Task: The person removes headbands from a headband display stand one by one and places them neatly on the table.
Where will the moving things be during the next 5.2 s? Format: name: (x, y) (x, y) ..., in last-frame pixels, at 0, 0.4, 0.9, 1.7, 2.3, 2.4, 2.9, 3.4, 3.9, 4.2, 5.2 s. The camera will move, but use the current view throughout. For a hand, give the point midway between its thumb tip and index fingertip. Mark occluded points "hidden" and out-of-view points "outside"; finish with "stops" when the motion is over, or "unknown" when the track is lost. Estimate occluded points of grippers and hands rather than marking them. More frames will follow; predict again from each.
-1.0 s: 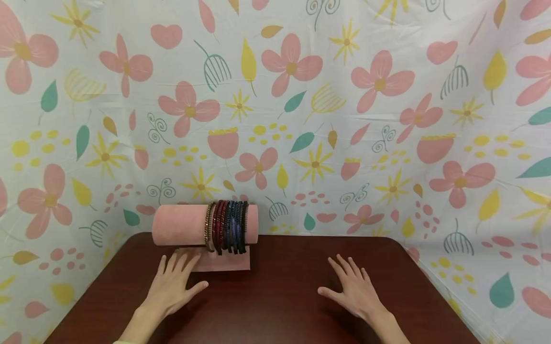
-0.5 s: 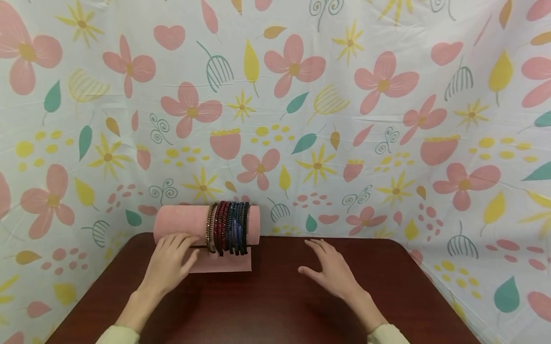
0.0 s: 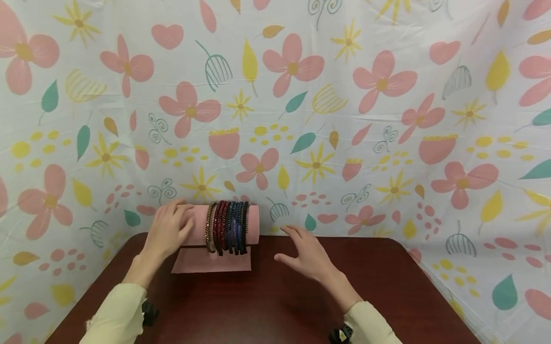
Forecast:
black beaded headband: (244, 227) (244, 227) (244, 227) (244, 227) (244, 227) (244, 227) (243, 226) (243, 226) (245, 225) (251, 226) (266, 230)
right hand: (288, 242) (277, 235) (265, 230) (261, 223) (253, 219) (253, 218) (250, 220) (248, 222) (249, 222) (255, 221) (269, 225)

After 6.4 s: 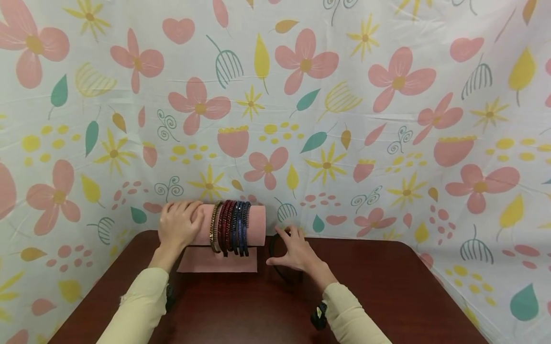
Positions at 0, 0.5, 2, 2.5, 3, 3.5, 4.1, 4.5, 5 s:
black beaded headband: (276, 254) (277, 261) (285, 274) stops
right hand: (281, 243) (277, 253) (281, 248) (282, 235) (279, 222) (262, 218) (251, 220) (252, 221) (258, 219)

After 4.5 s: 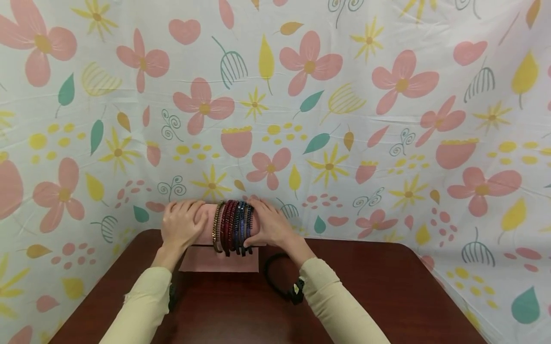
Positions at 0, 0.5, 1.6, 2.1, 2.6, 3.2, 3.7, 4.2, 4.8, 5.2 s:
dark blue beaded headband: (249, 226) (258, 226) (284, 228) (297, 234) (309, 247) (318, 256) (321, 262) (326, 269) stops
right hand: (254, 221) (260, 219) (287, 220) (299, 228) (311, 237) (318, 246) (319, 252) (320, 258) (322, 251) (318, 243)

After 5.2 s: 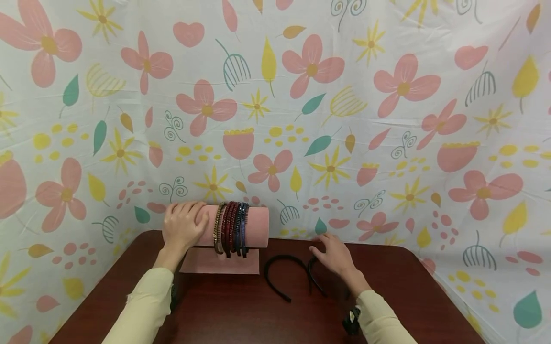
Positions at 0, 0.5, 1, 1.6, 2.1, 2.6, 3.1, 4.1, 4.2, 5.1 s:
light blue beaded headband: (243, 228) (243, 228) (243, 228) (243, 228) (243, 228) (242, 228) (248, 228) (254, 228) (255, 229) (266, 230)
right hand: (319, 245) (308, 234) (293, 224) (267, 218) (254, 218) (249, 219) (252, 219) (260, 222) (260, 221) (271, 222)

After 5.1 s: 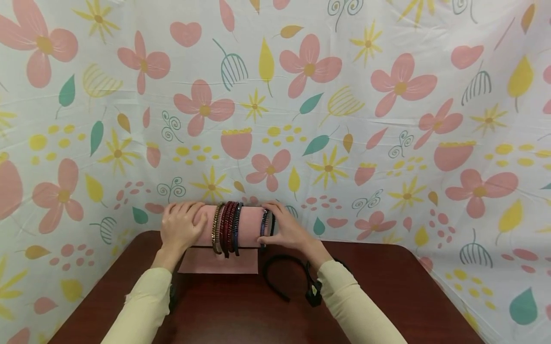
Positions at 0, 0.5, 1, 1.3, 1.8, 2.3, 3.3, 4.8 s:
light blue beaded headband: (264, 229) (280, 232) (296, 235) (309, 238) (329, 246) (348, 257) (362, 272) (368, 278)
right hand: (269, 222) (283, 225) (299, 227) (311, 231) (331, 236) (349, 244) (357, 261) (359, 257)

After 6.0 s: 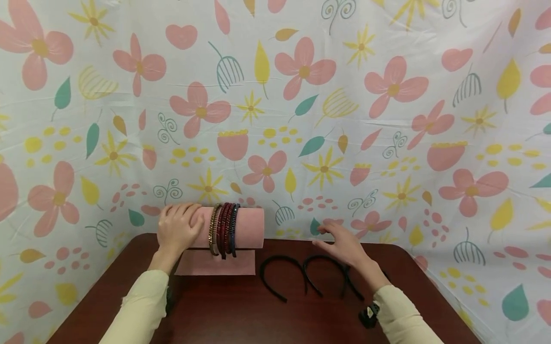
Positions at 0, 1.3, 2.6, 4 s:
dark teal beaded headband: (232, 229) (232, 229) (232, 229) (245, 228)
right hand: (323, 237) (278, 221) (239, 224) (249, 226)

